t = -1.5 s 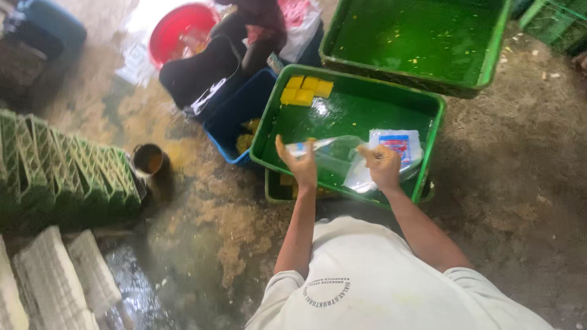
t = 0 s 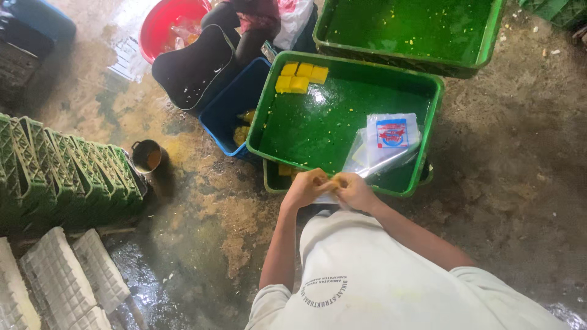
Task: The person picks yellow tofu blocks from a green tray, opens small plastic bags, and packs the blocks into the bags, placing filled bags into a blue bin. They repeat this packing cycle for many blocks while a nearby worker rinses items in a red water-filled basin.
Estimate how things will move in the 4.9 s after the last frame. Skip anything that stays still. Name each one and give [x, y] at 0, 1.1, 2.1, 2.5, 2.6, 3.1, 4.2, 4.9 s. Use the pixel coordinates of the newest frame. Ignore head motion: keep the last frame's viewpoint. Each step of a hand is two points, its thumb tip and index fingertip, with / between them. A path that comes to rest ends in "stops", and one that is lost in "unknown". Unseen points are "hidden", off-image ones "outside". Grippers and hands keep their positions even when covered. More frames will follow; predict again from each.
small clear plastic bag: [326, 195] [262, 159] [304, 132] [297, 138] [297, 138] [297, 138] [301, 144] [298, 153]
pair of yellow tofu blocks: [309, 80] [309, 80] [309, 80] [311, 75] [310, 70] [325, 84] [306, 109] hidden
pair of yellow tofu blocks: [293, 77] [293, 77] [293, 77] [293, 77] [293, 77] [293, 77] [293, 77] [295, 61]
left hand: [332, 185]/[323, 183] [267, 155]/[260, 144] [300, 132]/[290, 127] [268, 151]/[263, 143] [241, 165]/[240, 161] [282, 143]/[277, 142] [297, 141]/[291, 135] [295, 154]/[287, 143]
right hand: [331, 187]/[332, 186] [271, 161]/[266, 144] [293, 134]/[290, 130] [294, 70]/[312, 69] [302, 65]/[324, 65] [317, 71]/[342, 68] [294, 105]/[302, 112] [289, 48]/[315, 51]

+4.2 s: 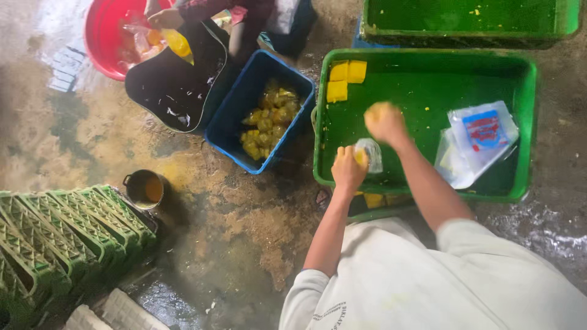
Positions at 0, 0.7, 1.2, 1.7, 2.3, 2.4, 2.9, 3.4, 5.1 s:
small clear plastic bag: [369, 156] [356, 162] [356, 161] [358, 156] [365, 174] [363, 173] [366, 183] [364, 193] [377, 8]
pack of plastic bags with red and blue label: [479, 138] [479, 138] [479, 138] [479, 138] [479, 138] [479, 138] [479, 138] [491, 158] hidden
green plastic tray: [425, 126] [425, 126] [425, 126] [425, 126] [425, 126] [425, 126] [425, 126] [425, 126] outside
pair of yellow tofu blocks: [347, 82] [346, 59] [379, 104] [361, 157] hidden hidden hidden hidden hidden
yellow tofu block: [338, 72] [338, 72] [338, 72] [338, 72] [336, 76] [336, 73] [383, 159] hidden hidden
left hand: [365, 154]/[355, 148] [355, 165]/[341, 154] [352, 157]/[342, 141] [361, 146]/[352, 131] [366, 176]/[366, 161] [364, 179]/[363, 163] [353, 179]/[355, 177] [352, 177]/[354, 172] outside
right hand: [355, 114]/[364, 119] [338, 44]/[367, 43] [366, 104]/[363, 97] [348, 161]/[359, 137] [335, 94]/[336, 73] [326, 83]/[326, 58] [378, 157]/[370, 147] [450, 162]/[469, 167] unknown

